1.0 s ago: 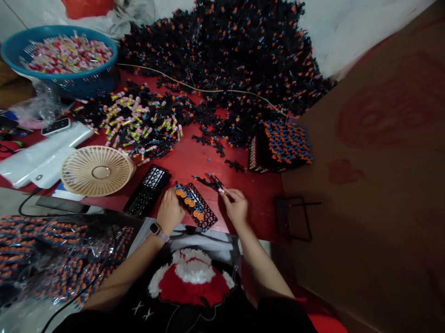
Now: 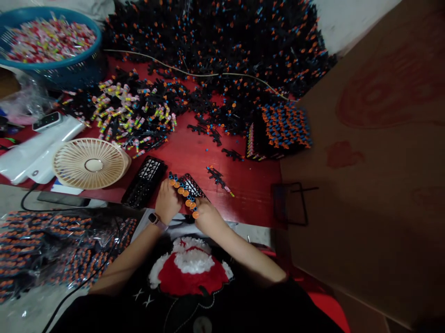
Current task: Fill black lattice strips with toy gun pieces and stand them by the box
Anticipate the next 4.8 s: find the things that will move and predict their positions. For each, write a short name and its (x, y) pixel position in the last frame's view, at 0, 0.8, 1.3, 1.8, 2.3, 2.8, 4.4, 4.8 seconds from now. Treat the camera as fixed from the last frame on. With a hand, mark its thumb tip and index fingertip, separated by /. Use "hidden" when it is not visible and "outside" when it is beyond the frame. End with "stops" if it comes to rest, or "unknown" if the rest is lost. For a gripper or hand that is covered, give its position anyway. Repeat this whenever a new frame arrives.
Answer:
black lattice strip: (191, 192) (193, 193) (195, 193) (196, 195) (197, 196) (191, 206) (193, 203) (193, 203)
black toy gun piece: (219, 179) (219, 210) hidden hidden (215, 217) hidden hidden hidden
bunch of black toy gun pieces: hidden hidden hidden hidden hidden hidden (206, 163) (212, 176)
left hand: (177, 195)/(179, 188) (176, 194)/(179, 185) (175, 195)/(178, 181) (177, 195)/(178, 180) stops
right hand: (197, 213)/(189, 210) (200, 210)/(200, 208) unknown

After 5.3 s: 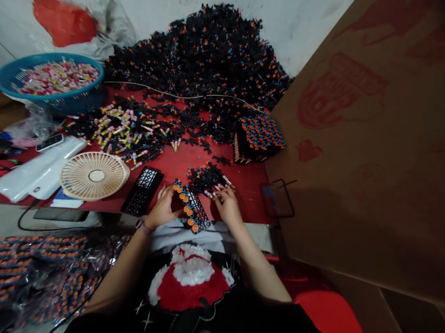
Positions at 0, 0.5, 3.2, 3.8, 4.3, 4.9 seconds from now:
black lattice strip: (195, 208) (194, 201) (188, 202) (192, 212) stops
black toy gun piece: hidden hidden (203, 188) (198, 181) (196, 183) (187, 187)
left hand: (185, 209)/(180, 187) (182, 200)/(177, 193) (177, 198)/(175, 186) (181, 204)/(182, 193) (182, 202)/(182, 194) (183, 203)/(181, 197)
right hand: (216, 197)/(213, 193) (218, 203)/(216, 201) (209, 196)/(208, 193) (188, 185)/(190, 187) (187, 185)/(189, 188) (191, 192)/(185, 189)

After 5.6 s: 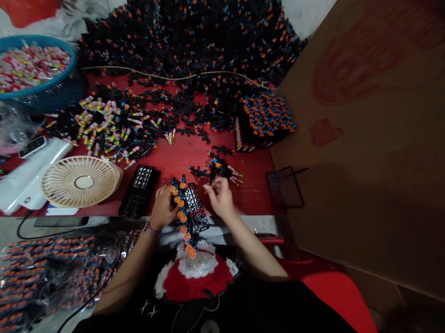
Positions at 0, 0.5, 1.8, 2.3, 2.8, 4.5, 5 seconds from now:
black toy gun piece: hidden hidden (218, 177) (207, 186) (197, 196) hidden hidden
black toy gun piece: hidden hidden hidden hidden hidden (221, 173) (214, 202)
right hand: (206, 186)/(211, 183) (191, 192)/(193, 185) (207, 184)/(209, 183) (190, 195)/(191, 188) (195, 195)/(195, 193) (233, 178)/(231, 175) (196, 201)/(201, 198)

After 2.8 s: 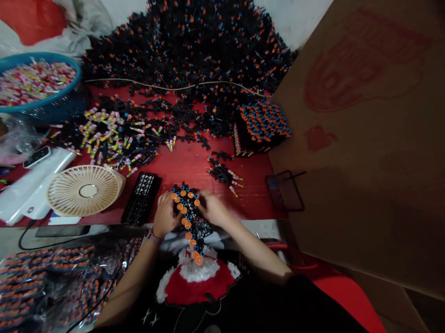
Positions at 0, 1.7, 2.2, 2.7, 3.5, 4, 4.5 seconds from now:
black toy gun piece: hidden (221, 178) (216, 207) hidden hidden hidden hidden
black toy gun piece: hidden hidden (225, 179) (225, 179) (223, 178) (217, 210) (205, 211)
right hand: (196, 201)/(196, 198) (233, 182)/(231, 180) (198, 206)/(203, 203) unknown

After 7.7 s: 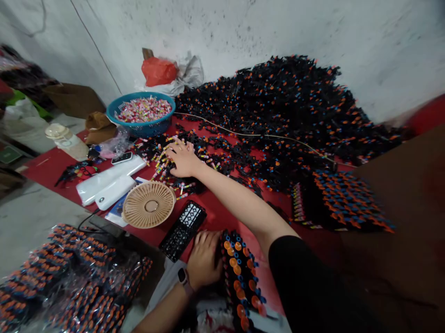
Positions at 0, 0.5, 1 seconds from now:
right hand: (173, 167)/(165, 153) (180, 158)/(182, 146) (216, 182)/(210, 169)

